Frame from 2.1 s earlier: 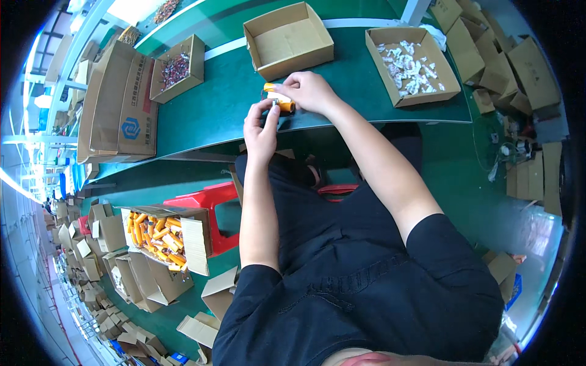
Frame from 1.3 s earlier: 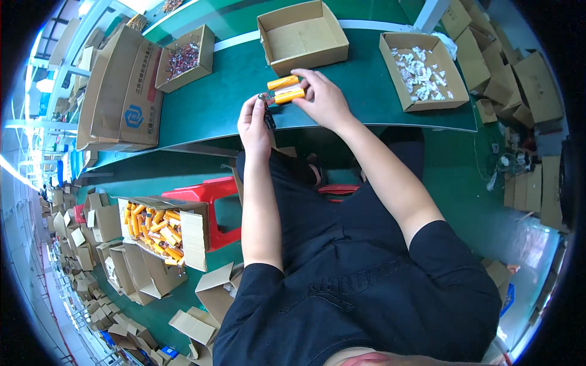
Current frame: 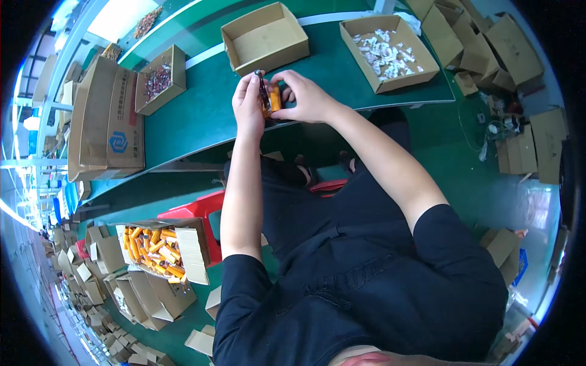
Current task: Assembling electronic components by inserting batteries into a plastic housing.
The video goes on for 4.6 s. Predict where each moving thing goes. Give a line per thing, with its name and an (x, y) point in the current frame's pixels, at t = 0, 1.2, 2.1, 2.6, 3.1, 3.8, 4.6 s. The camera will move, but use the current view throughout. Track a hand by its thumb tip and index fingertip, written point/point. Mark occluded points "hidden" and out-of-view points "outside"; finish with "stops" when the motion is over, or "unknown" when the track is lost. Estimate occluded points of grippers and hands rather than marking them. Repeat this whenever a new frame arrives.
small black circuit board: (263, 90) (253, 92) (280, 155) (289, 166) (286, 176) (289, 178) (289, 180)
single orange battery with wire: hidden (288, 72) (344, 138) (322, 170) (319, 177) (321, 178) (320, 168)
left hand: (253, 79)/(260, 74) (241, 84)/(246, 81) (281, 150)/(284, 140) (308, 166)/(304, 161) (307, 179)/(299, 170) (310, 184)/(303, 176) (314, 176)/(302, 165)
right hand: (276, 117)/(274, 85) (296, 58)/(280, 72) (372, 133)/(338, 120) (334, 190)/(320, 156) (320, 183)/(316, 169) (323, 184)/(314, 173) (324, 176)/(316, 163)

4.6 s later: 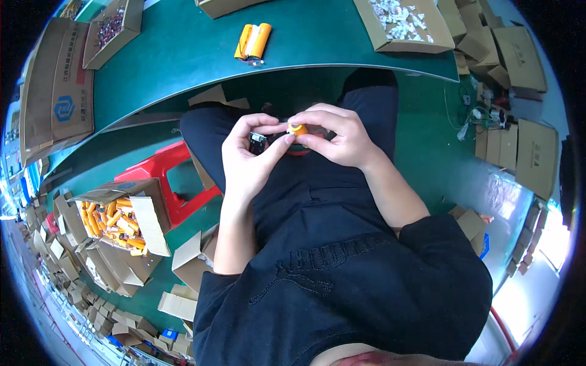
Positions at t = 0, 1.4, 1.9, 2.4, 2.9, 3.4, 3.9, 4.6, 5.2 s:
small black circuit board: (257, 143) (251, 152) (265, 141) (276, 150) (268, 145) (267, 139) (250, 149) (266, 145) (199, 109)
single orange battery with wire: (299, 130) (330, 112) (312, 135) (310, 132) (305, 136) (299, 133) (309, 125) (300, 132) (309, 80)
left hand: (290, 139)/(276, 123) (281, 146)/(262, 142) (297, 135)/(284, 124) (298, 139)/(288, 121) (292, 138)/(278, 121) (289, 137)/(274, 123) (289, 139)/(272, 121) (289, 135)/(274, 118) (239, 91)/(219, 80)
right hand: (302, 140)/(294, 123) (332, 107)/(324, 84) (316, 129)/(305, 107) (311, 131)/(304, 107) (305, 138)/(297, 116) (298, 135)/(291, 113) (312, 119)/(302, 97) (301, 134)/(294, 112) (307, 90)/(298, 71)

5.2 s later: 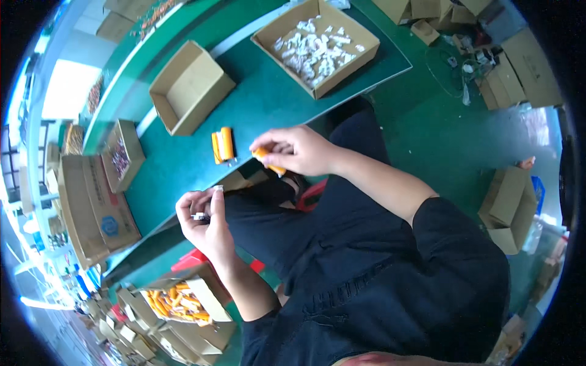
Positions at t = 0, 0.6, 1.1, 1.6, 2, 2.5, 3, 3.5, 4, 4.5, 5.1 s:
small black circuit board: (201, 217) (284, 68) (274, 40) (273, 39) (277, 40) (279, 85) (223, 229) (291, 125) (327, 145) (298, 214) (249, 264)
single orange battery with wire: (269, 161) hidden hidden hidden hidden hidden hidden hidden hidden (355, 169) (372, 226)
left hand: (222, 194)/(205, 193) (312, 61)/(304, 63) (300, 28)/(301, 42) (300, 33)/(298, 28) (305, 38)/(304, 30) (308, 81)/(296, 55) (255, 251)/(222, 219) (327, 142)/(309, 126) (348, 156)/(339, 132) (339, 210)/(321, 185) (262, 258)/(272, 235)
right hand: (271, 169)/(258, 159) (240, 120)/(236, 117) (249, 132)/(259, 135) (247, 132)/(257, 136) (247, 132)/(252, 135) (250, 123)/(246, 121) (297, 195)/(291, 188) (278, 159)/(275, 159) (306, 205)/(305, 200) (341, 178)/(347, 173) (355, 237)/(364, 220)

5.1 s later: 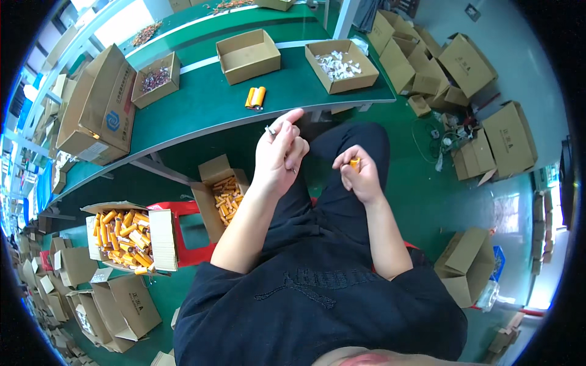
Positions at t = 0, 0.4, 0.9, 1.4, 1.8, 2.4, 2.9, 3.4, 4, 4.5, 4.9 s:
small black circuit board: (273, 134) (238, 134) (212, 139) (238, 127) (242, 134) (244, 136) (245, 146) (244, 138) (243, 144) (231, 146) (259, 153)
single orange battery with wire: (354, 164) (371, 146) (282, 106) (275, 122) (273, 128) (273, 128) (272, 130) (273, 132) (278, 142) (277, 123) (277, 123)
left hand: (290, 124)/(303, 112) (247, 119)/(262, 105) (217, 128)/(225, 120) (245, 123)/(252, 121) (262, 130)/(265, 123) (264, 133)/(263, 123) (270, 136)/(268, 127) (271, 133)/(264, 124) (264, 135)/(260, 135) (244, 139)/(242, 143) (270, 147)/(265, 137)
right hand: (341, 167)/(348, 162) (369, 155)/(368, 139) (283, 84)/(270, 98) (283, 104)/(263, 120) (272, 116)/(260, 127) (268, 124)/(262, 134) (265, 132)/(261, 136) (264, 134)/(262, 139) (265, 131)/(261, 137) (275, 114)/(266, 110) (276, 114)/(267, 110)

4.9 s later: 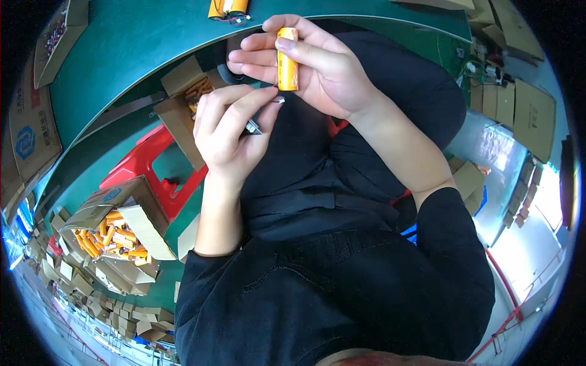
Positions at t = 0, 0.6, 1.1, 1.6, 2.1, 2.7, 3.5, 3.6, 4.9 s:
small black circuit board: (252, 127) (219, 138) (215, 139) (220, 124) (228, 121) (224, 122) (233, 108) (227, 111) (236, 127)
single orange battery with wire: (287, 59) (293, 90) (298, 121) (297, 90) (297, 89) (297, 89) (302, 80) (301, 81) (304, 108)
left hand: (272, 104)/(263, 92) (260, 108)/(251, 97) (269, 116)/(248, 95) (208, 208)/(253, 68) (256, 193)/(248, 66) (202, 179)/(241, 63) (246, 102)/(240, 67) (249, 105)/(243, 69) (249, 120)/(252, 81)
right hand: (285, 37)/(262, 26) (263, 80)/(236, 86) (261, 100)/(255, 110) (262, 108)/(257, 102) (267, 107)/(263, 100) (262, 111)/(259, 106) (265, 96)/(271, 98) (267, 99)/(273, 101) (264, 122)/(273, 124)

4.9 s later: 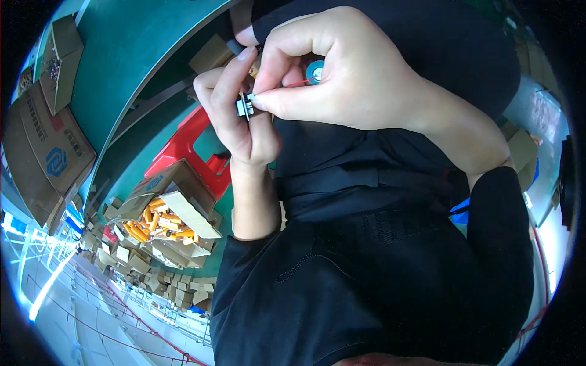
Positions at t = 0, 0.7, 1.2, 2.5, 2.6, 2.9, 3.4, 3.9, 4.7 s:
small black circuit board: (245, 106) (245, 105) (247, 106) (234, 103) (225, 105) (219, 106) (229, 97) (228, 93) (162, 132)
single orange battery with wire: (317, 72) (316, 72) (316, 72) (297, 67) (286, 70) (293, 67) (293, 73) (285, 67) (217, 135)
left hand: (262, 94)/(249, 52) (265, 98)/(254, 55) (267, 98)/(259, 56) (263, 106)/(221, 56) (246, 110)/(213, 63) (232, 120)/(211, 88) (236, 110)/(217, 86) (229, 94)/(226, 70) (136, 138)/(142, 105)
right hand: (270, 96)/(281, 97) (272, 96)/(283, 98) (272, 97)/(282, 99) (257, 99)/(254, 94) (258, 101)/(253, 97) (261, 94)/(261, 89) (262, 92)/(263, 90) (262, 78)/(261, 79) (248, 108)/(231, 86)

